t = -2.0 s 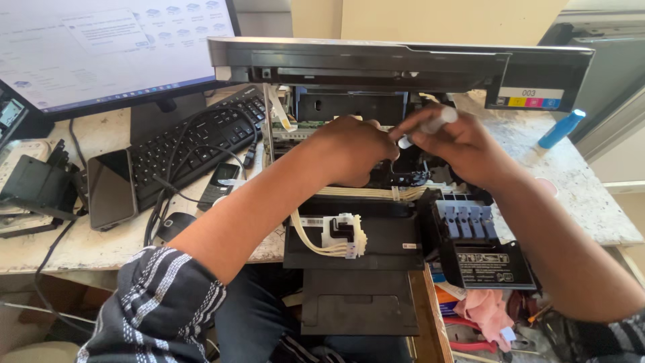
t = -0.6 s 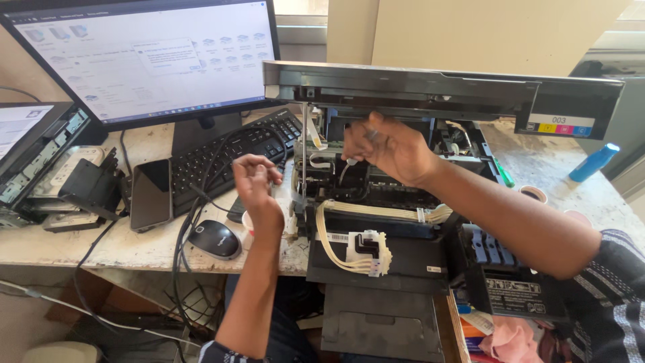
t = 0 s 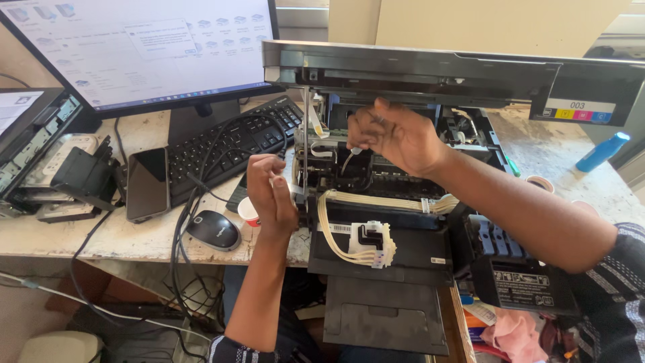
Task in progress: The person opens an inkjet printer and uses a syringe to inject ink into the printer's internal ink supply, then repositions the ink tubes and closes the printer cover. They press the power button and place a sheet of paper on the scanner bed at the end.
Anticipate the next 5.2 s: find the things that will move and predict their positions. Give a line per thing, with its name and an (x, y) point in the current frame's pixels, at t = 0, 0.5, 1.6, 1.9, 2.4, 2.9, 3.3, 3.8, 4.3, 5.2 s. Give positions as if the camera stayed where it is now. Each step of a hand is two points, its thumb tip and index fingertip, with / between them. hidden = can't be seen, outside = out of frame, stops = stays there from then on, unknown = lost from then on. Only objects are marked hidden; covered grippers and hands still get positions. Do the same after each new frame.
left hand: (278, 173)/(280, 165) (283, 174)/(285, 166) (285, 177)/(305, 124) (289, 176)/(312, 125) (286, 177)/(305, 124) (292, 179)/(304, 125) (292, 180)/(306, 127) (284, 181)/(297, 126) (291, 180)/(313, 126) (289, 161)/(326, 118)
right hand: (381, 100)/(388, 134) (380, 98)/(389, 129) (390, 93)/(385, 134) (391, 92)/(387, 135) (373, 102)/(380, 135) (371, 105)/(380, 138) (367, 110)/(382, 138) (374, 106)/(382, 139) (372, 112)/(381, 130) (373, 112)/(367, 135)

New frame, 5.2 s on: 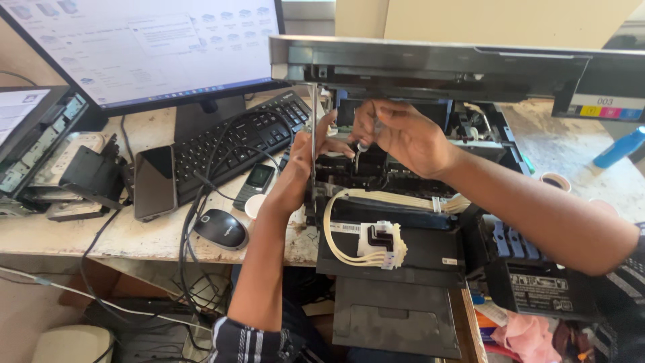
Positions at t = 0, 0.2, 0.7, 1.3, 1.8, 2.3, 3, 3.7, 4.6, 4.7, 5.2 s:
clear plastic syringe with tube: (371, 133) (371, 133) (370, 136) (357, 131) (353, 142) (353, 140) (356, 135) (347, 140) (362, 135) stops
black printhead carriage: (370, 165) (369, 166) (353, 166) (343, 164) (343, 170) (342, 168) (342, 168) (328, 170) (357, 169) stops
left hand: (296, 160)/(334, 115) (294, 154)/(333, 106) (280, 152)/(335, 108) (274, 151)/(325, 114) (276, 150)/(329, 116) (274, 149)/(319, 115) (320, 147)/(321, 155) (300, 130)/(304, 153) (293, 146)/(339, 154) stops
right hand: (383, 109)/(377, 132) (382, 107)/(376, 132) (381, 106)/(375, 132) (375, 101)/(344, 124) (374, 105)/(365, 141) (371, 111)/(367, 141) (374, 109)/(352, 141) (364, 121)/(340, 144) (370, 118)/(341, 128) (368, 121)/(340, 127) (363, 129)/(343, 131)

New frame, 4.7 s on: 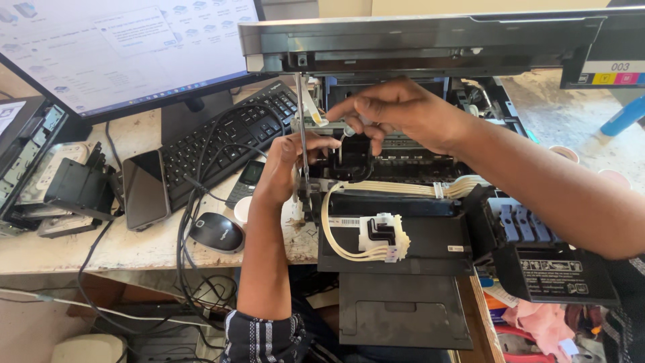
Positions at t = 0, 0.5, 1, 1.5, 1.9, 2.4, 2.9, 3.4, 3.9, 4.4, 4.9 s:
clear plastic syringe with tube: (357, 123) (354, 126) (354, 125) (364, 122) (372, 120) (381, 117) (367, 105) (369, 123) (399, 136) (433, 169) (444, 170)
black printhead carriage: (354, 158) (354, 159) (352, 157) (351, 156) (351, 155) (350, 155) (371, 160) stops
left hand: (285, 139)/(334, 145) (288, 141)/(336, 142) (271, 135)/(315, 123) (270, 188)/(283, 155) (264, 213)/(281, 172) (275, 147)/(318, 110) (295, 149)/(333, 115) (271, 149)/(295, 104) (275, 155)/(300, 126) (280, 146)/(306, 135) (283, 148)/(305, 142)
right hand: (361, 108)/(332, 116) (356, 117)/(335, 120) (365, 120)/(340, 121) (412, 150)/(394, 125) (424, 152)/(408, 136) (392, 125)/(370, 116) (375, 109)/(355, 107) (371, 107)/(371, 126) (388, 164)/(384, 143) (388, 157)/(397, 140) (377, 157)/(380, 152)

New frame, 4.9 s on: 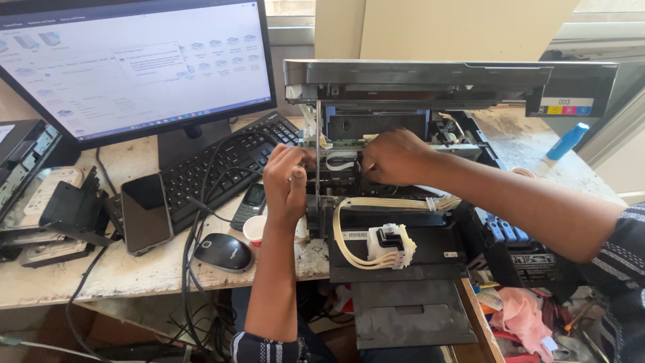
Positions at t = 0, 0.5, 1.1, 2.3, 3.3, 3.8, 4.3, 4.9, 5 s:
clear plastic syringe with tube: (428, 189) (416, 184) (412, 215) (370, 199) (361, 200) (366, 159) (353, 176) (351, 185) (351, 184)
left hand: (301, 165)/(312, 163) (304, 172)/(306, 154) (423, 213)/(399, 213) (333, 180)/(348, 183) (349, 224)/(346, 189) (371, 167)/(375, 154) (356, 168)/(355, 154) (354, 177)/(352, 157) (354, 177)/(352, 157)
right hand: (369, 179)/(371, 174) (368, 160)/(370, 152) (372, 166)/(366, 153) (436, 245)/(426, 245) (380, 171)/(373, 165) (364, 182)/(364, 169) (367, 179)/(367, 167) stops

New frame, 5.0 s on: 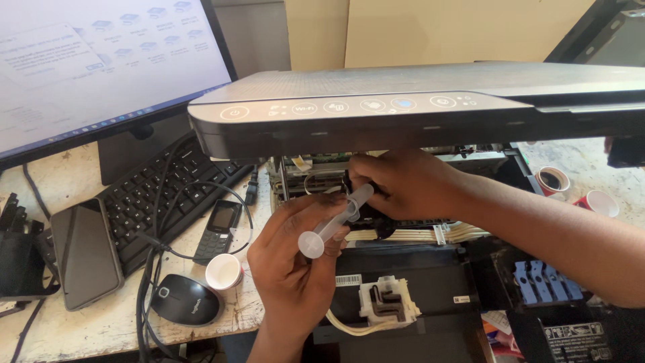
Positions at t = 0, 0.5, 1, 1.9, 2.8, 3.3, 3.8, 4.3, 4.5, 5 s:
clear plastic syringe with tube: (339, 218) (339, 219) (344, 221) (373, 199) (337, 188) (341, 184) (340, 180) (339, 180) (340, 181) (350, 184)
left hand: (341, 225)/(337, 202) (338, 226)/(339, 204) (339, 231)/(345, 204) (365, 227)/(386, 199) (326, 203)/(359, 195) (349, 199)/(346, 181) (356, 199)/(343, 201) (368, 212)/(357, 204) (372, 214)/(363, 205) (379, 204)/(383, 202)
right hand: (364, 198)/(365, 185) (360, 199)/(365, 189) (368, 194)/(364, 191) (360, 193)/(345, 170) (361, 193)/(353, 179) (360, 187)/(354, 170) (356, 186)/(349, 166) (353, 188)/(355, 167) (353, 184)/(354, 161) (358, 170)/(351, 161)

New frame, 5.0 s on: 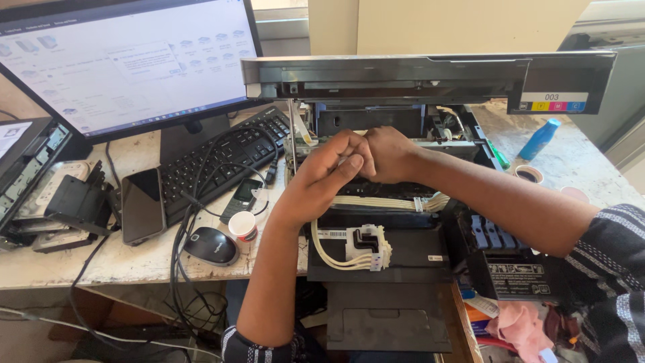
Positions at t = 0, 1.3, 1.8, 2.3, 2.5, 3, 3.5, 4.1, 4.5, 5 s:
clear plastic syringe with tube: (348, 161) (388, 190) (364, 150) (362, 160) (362, 163) (343, 185) (337, 155) (337, 184) (345, 188) (358, 189)
left hand: (360, 158)/(366, 161) (383, 207)/(403, 190) (369, 161)/(376, 139) (365, 167)/(373, 145) (365, 171)/(373, 155) (351, 195)/(356, 176) (326, 160)/(349, 170) (321, 150)/(346, 179) (331, 157)/(352, 180) (338, 159)/(362, 179)
right hand: (359, 160)/(354, 154) (361, 174)/(359, 158) (363, 170)/(356, 156) (358, 175)/(358, 159) (359, 173)/(350, 155) (359, 167)/(358, 161) (361, 163)/(356, 152) (352, 184)/(343, 166) (351, 188)/(348, 165) (356, 185)/(358, 164)

